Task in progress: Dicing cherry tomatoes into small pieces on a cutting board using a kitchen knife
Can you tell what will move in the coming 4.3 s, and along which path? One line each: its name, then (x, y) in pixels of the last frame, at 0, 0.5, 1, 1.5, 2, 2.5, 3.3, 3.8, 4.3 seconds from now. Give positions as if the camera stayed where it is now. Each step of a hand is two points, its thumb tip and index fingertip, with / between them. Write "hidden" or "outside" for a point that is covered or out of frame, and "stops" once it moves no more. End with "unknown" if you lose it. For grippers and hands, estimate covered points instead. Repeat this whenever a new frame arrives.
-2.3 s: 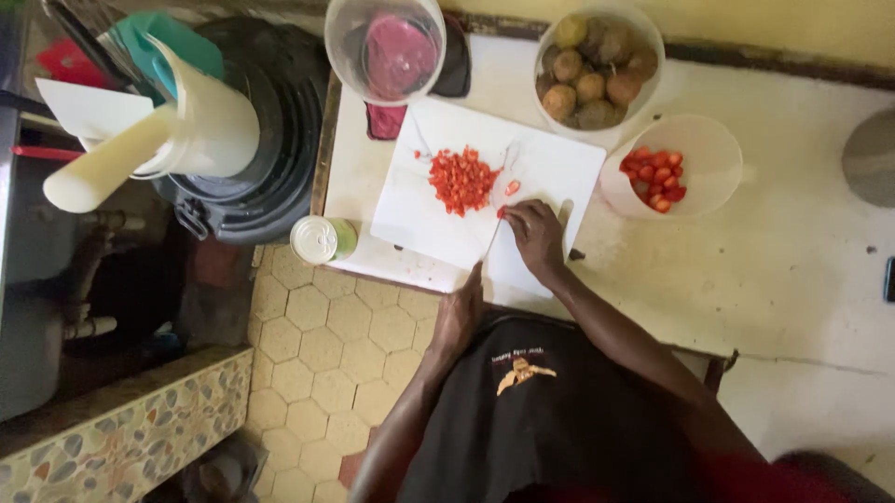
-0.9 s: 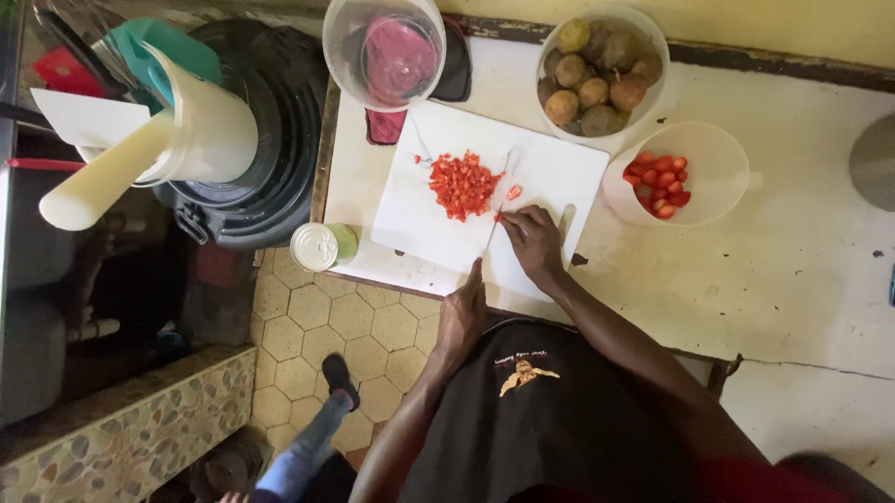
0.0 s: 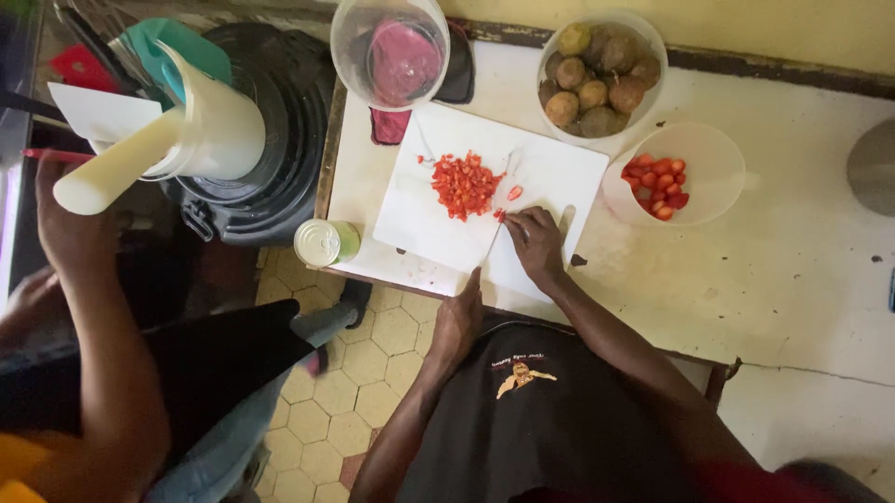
black-handled kitchen knife: (484, 257) (414, 262) (356, 266) (399, 263) (485, 261) (483, 265) (336, 270) (358, 262) (461, 254)
left hand: (476, 296)/(479, 270) (420, 286)/(408, 266) (384, 288)/(346, 278) (423, 285)/(397, 270) (479, 291)/(480, 269) (472, 308)/(479, 291) (354, 288)/(355, 275) (376, 274)/(380, 266) (458, 281)/(463, 272)
right hand: (502, 218)/(504, 217) (503, 219)/(505, 216) (502, 218)/(503, 213) (503, 219)/(504, 216) (506, 219)/(507, 217) (505, 218)/(507, 217) (523, 199)/(523, 179) (521, 201)/(518, 180) (517, 200)/(512, 186)

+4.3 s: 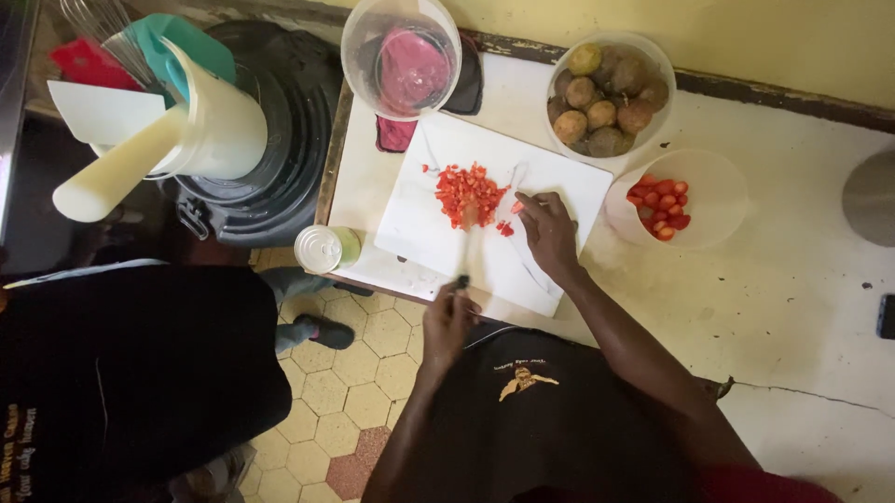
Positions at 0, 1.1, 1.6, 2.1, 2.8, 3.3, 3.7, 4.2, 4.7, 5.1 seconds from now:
black-handled kitchen knife: (464, 265) (369, 276) (381, 270) (491, 281) (489, 261) (495, 251) stops
left hand: (461, 292)/(466, 283) (384, 291)/(392, 281) (397, 284)/(400, 275) (483, 310)/(483, 302) (487, 292)/(486, 281) (491, 284)/(490, 260) (493, 292)/(494, 257) stops
right hand: (522, 213)/(517, 198) (524, 211)/(530, 208) (524, 213)/(530, 211) (522, 222)/(527, 218) (521, 225)/(508, 215) (519, 223)/(522, 215) (518, 224)/(520, 217) (518, 222)/(519, 215) (523, 222)/(524, 214) (522, 222)/(527, 214)

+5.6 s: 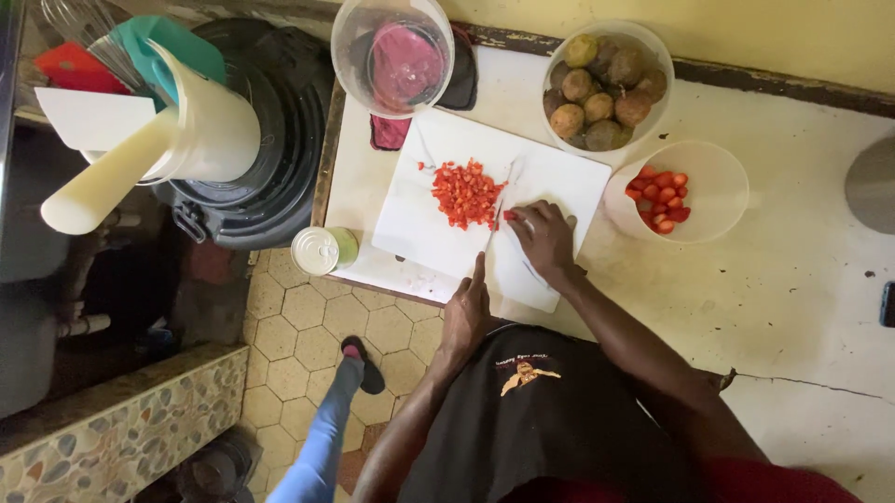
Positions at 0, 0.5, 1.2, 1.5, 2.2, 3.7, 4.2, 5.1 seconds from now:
black-handled kitchen knife: (487, 245) (491, 239) (494, 240) (489, 250) (477, 222) (455, 236) (473, 230) (500, 238)
red cherry tomato: hidden hidden hidden hidden hidden (647, 188) (506, 221) (510, 217)
left hand: (485, 291)/(484, 251) (488, 287)/(488, 251) (486, 289)/(490, 249) (480, 300)/(487, 257) (468, 272)/(468, 237) (456, 275)/(448, 243) (471, 269)/(471, 238) (493, 281)/(493, 245)
right hand: (505, 219)/(510, 210) (506, 219)/(508, 214) (509, 216)/(511, 212) (508, 215)/(510, 213) (640, 188)/(638, 179) (644, 198)/(653, 178) (502, 227)/(509, 214) (510, 220)/(514, 213)

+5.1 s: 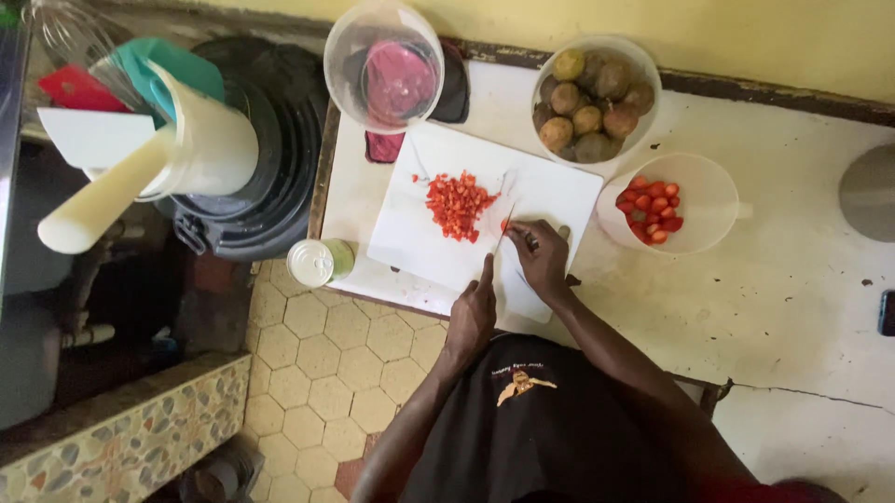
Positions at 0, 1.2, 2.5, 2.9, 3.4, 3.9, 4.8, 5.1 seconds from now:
black-handled kitchen knife: (495, 247) (479, 266) (480, 263) (479, 263) (478, 264) (481, 267) (465, 271) (474, 264)
left hand: (489, 291)/(489, 255) (472, 310)/(473, 278) (474, 309)/(475, 276) (473, 307)/(475, 273) (472, 307)/(473, 275) (473, 305)/(476, 273) (461, 314)/(461, 282) (468, 306)/(469, 275)
right hand: (505, 230)/(508, 223) (502, 246)/(493, 238) (499, 239)/(499, 231) (502, 239)/(491, 230) (504, 236)/(510, 218) (499, 238)/(500, 235) (495, 235)/(493, 228) (495, 236)/(494, 228)

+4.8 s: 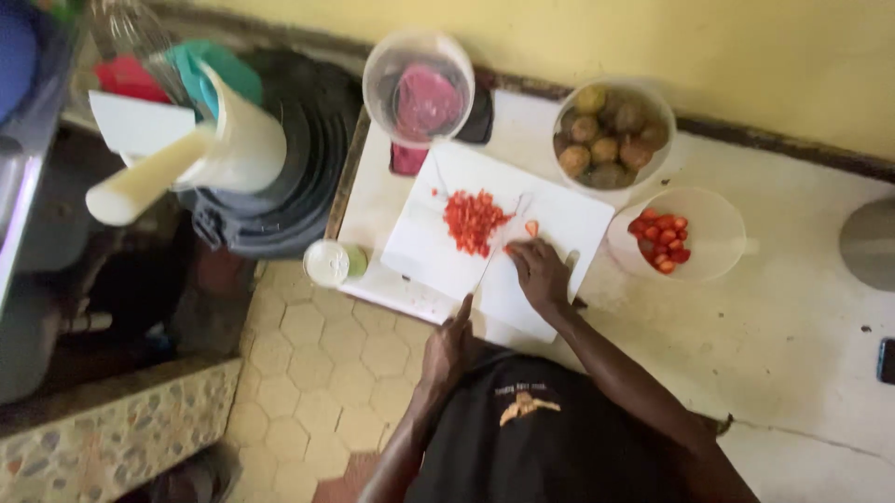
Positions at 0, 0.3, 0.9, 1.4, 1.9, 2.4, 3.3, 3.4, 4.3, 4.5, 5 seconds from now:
black-handled kitchen knife: (475, 285) (485, 279) (485, 273) (486, 281) (468, 266) (466, 278) (474, 262) (473, 261) (487, 267) stops
red cherry tomato: (509, 249) (507, 252) (502, 247) (503, 248) (503, 247) (504, 248) (495, 237) (492, 237) (500, 240) stops
left hand: (468, 327)/(471, 295) (476, 320)/(480, 289) (480, 315)/(482, 283) (480, 327)/(482, 293) (467, 304)/(463, 273) (469, 319)/(462, 288) (459, 301)/(468, 269) (457, 299)/(467, 269) (479, 308)/(483, 275) stops
right hand: (508, 253)/(506, 246) (508, 254)/(508, 246) (501, 252)/(506, 246) (502, 249)/(505, 245) (507, 252)/(510, 243) (505, 251)/(507, 246) (496, 238)/(502, 238) (489, 236)/(496, 236) (504, 243)/(504, 241) stops

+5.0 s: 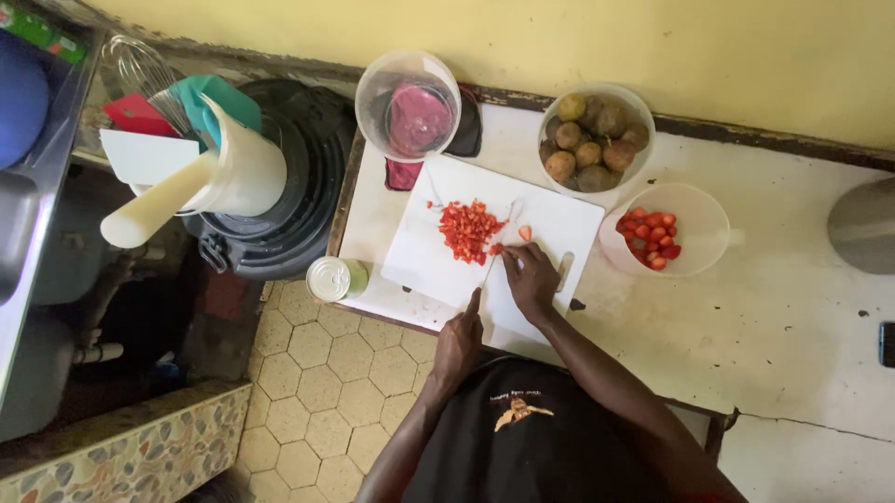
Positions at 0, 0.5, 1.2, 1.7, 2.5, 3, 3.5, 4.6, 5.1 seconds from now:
black-handled kitchen knife: (482, 281) (486, 275) (485, 287) (468, 269) (494, 272) stops
cherry tomato half: (524, 233) (524, 233) (527, 233) (520, 240) (510, 249) stops
right hand: (499, 251)/(501, 250) (500, 251)/(503, 249) (526, 244)/(531, 228) (522, 241)/(515, 235) (509, 251)/(512, 247) stops

